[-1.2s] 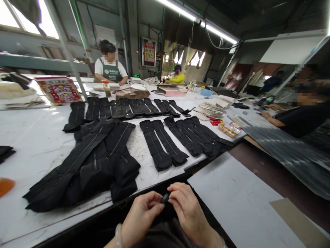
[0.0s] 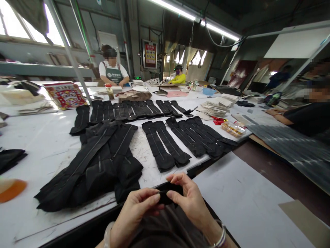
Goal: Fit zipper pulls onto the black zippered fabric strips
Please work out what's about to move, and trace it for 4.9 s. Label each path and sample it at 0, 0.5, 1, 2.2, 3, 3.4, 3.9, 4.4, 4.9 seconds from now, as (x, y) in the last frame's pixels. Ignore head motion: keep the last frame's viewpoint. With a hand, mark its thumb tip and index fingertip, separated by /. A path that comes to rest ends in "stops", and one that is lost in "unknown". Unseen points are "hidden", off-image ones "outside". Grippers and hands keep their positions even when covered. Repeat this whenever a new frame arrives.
black zippered fabric strip: (164, 196) (159, 195) (159, 195) (159, 192) (173, 200) (180, 206) (180, 214) (174, 206) (171, 201)
left hand: (162, 193)/(161, 195) (158, 195)/(155, 197) (157, 196)/(158, 200) (154, 192)/(153, 200) (159, 184)/(160, 173) (164, 185)/(167, 185) (167, 189)/(169, 194) (166, 196)/(171, 176) (174, 199)/(170, 197)
right hand: (169, 193)/(172, 186) (167, 192)/(166, 198) (166, 192)/(165, 198) (164, 195)/(166, 188) (180, 208)/(184, 215) (189, 217)/(193, 225) (190, 226)/(190, 231) (178, 199)/(177, 210) (179, 213)/(170, 203)

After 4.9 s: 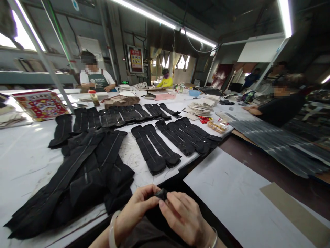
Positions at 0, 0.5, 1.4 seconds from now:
black zippered fabric strip: (161, 201) (159, 205) (165, 213)
left hand: (163, 198)/(161, 198) (163, 202)/(161, 203) (161, 207)/(162, 212)
right hand: (170, 211)/(160, 203) (174, 212)/(162, 201) (167, 202)/(164, 202)

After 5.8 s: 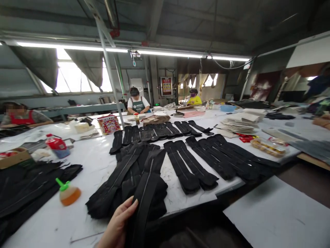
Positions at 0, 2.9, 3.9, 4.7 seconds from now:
black zippered fabric strip: (144, 195) (150, 142) hidden hidden
black zippered fabric strip: (179, 165) (192, 160) (209, 231) (223, 237)
left hand: (142, 204)/(139, 197) (151, 129)/(156, 126) outside/(193, 232) (206, 237)/(206, 247)

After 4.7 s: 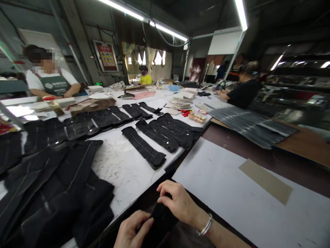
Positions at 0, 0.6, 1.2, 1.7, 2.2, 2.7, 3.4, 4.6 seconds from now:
black zippered fabric strip: (161, 220) hidden hidden (178, 216) (171, 213) (176, 211) (168, 204) (151, 201)
right hand: (160, 199)/(162, 202) (176, 203)/(181, 206) (175, 208)/(180, 214) (180, 210)/(176, 212) (178, 204)/(175, 211) (179, 202)/(178, 205) (178, 201)/(170, 203) (160, 200)/(157, 205)

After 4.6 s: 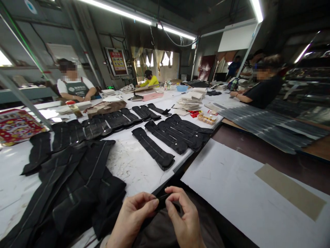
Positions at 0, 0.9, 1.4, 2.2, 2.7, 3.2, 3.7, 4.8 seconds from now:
black zippered fabric strip: (162, 201) (160, 207) (176, 201) (180, 215) (183, 219) (177, 216) (178, 218) (178, 210)
right hand: (170, 201)/(167, 205) (168, 207)/(167, 211) (165, 211)/(176, 192) (197, 229)/(201, 237) (197, 229)/(199, 235) (181, 214)/(178, 221) (182, 214)/(182, 224) (183, 213)/(181, 221)

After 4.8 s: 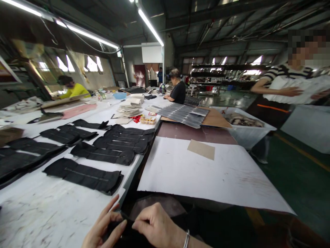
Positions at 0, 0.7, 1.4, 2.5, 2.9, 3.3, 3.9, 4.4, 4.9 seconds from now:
black zippered fabric strip: (129, 227) (126, 234) (123, 225) (116, 229) (114, 230) (113, 230) (111, 234) (115, 239) (111, 243)
right hand: (135, 226)/(134, 236) (129, 221)/(132, 235) (129, 219)/(133, 232) (128, 230)/(117, 231) (126, 227)/(114, 231) (128, 222)/(116, 222) (119, 216)/(113, 227) (118, 224)/(115, 228) (109, 228)/(107, 223)

